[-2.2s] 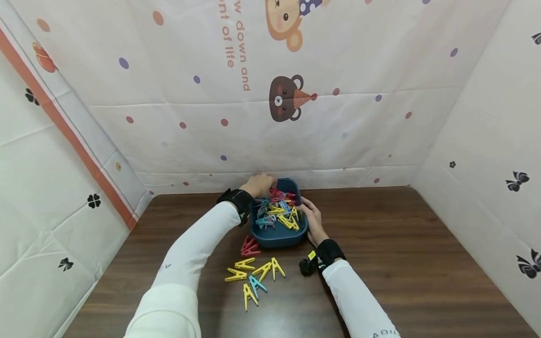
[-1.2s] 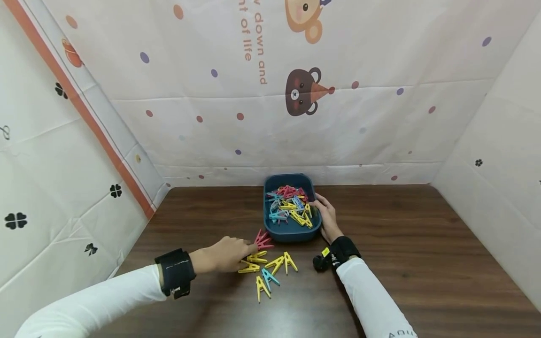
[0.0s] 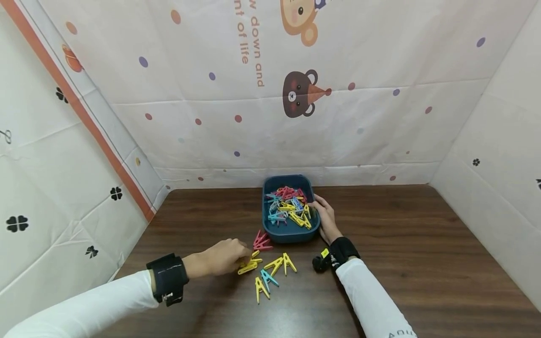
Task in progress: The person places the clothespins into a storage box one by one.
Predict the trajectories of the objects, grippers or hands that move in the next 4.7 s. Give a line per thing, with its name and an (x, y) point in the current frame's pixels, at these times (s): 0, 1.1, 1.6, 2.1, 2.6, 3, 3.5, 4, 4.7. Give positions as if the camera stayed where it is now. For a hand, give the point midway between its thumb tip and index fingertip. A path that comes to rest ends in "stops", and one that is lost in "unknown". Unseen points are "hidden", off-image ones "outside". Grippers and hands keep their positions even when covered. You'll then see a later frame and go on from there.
yellow clothespin: (254, 255) (284, 192) (282, 192) (282, 192) (282, 192) (282, 192) hidden hidden hidden
yellow clothespin: (249, 267) (249, 267) (249, 267) (248, 268) (275, 223) (291, 172) (287, 189) (281, 190) (281, 190)
yellow clothespin: (261, 288) (261, 288) (261, 288) (261, 288) (261, 288) (261, 288) (261, 288) (261, 288) (270, 276)
left hand: (246, 266) (278, 192) (250, 234) (251, 271) (278, 230) (293, 174) (285, 193) (282, 200) (272, 268)

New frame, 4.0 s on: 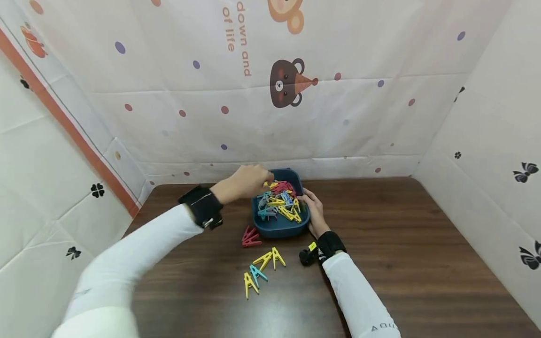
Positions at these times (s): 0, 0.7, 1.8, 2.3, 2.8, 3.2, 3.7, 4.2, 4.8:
yellow clothespin: (249, 284) (260, 268) (274, 183) (271, 184) (271, 184) (271, 184) hidden hidden hidden
light blue clothespin: (257, 274) (257, 274) (257, 274) (257, 274) (254, 278) (251, 282) (269, 179) (278, 162) (276, 187)
left hand: (271, 192) (262, 260) (278, 179) (283, 264) (259, 296) (257, 284) (275, 184) (280, 162) (282, 189)

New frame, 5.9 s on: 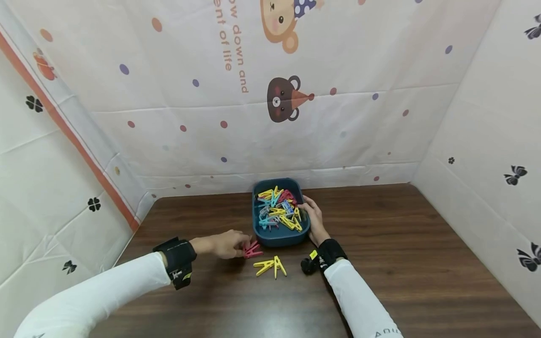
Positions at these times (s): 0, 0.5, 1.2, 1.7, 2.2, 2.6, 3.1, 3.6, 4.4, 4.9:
red clothespin: (249, 246) (242, 245) (235, 242) (250, 220) (262, 202) (271, 189) (271, 189) (271, 189) hidden hidden
yellow clothespin: (265, 267) (265, 267) (265, 267) (265, 267) (265, 267) (265, 267) (265, 267) (260, 260) (272, 217) (278, 194)
left hand: (248, 254) (245, 252) (234, 247) (250, 182) (284, 186) (275, 187) (271, 261) (253, 266) (276, 170) (277, 191)

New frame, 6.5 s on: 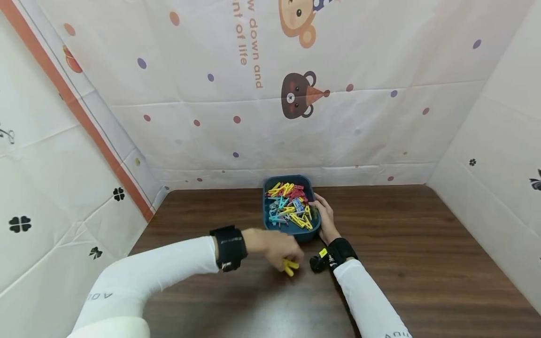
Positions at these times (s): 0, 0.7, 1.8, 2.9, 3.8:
yellow clothespin: (290, 267) (298, 184) (296, 190) (296, 190) hidden
red clothespin: (262, 247) (262, 247) (262, 247) (257, 203) (296, 186)
left hand: (293, 269) (299, 187) (253, 215) (255, 205) (291, 197)

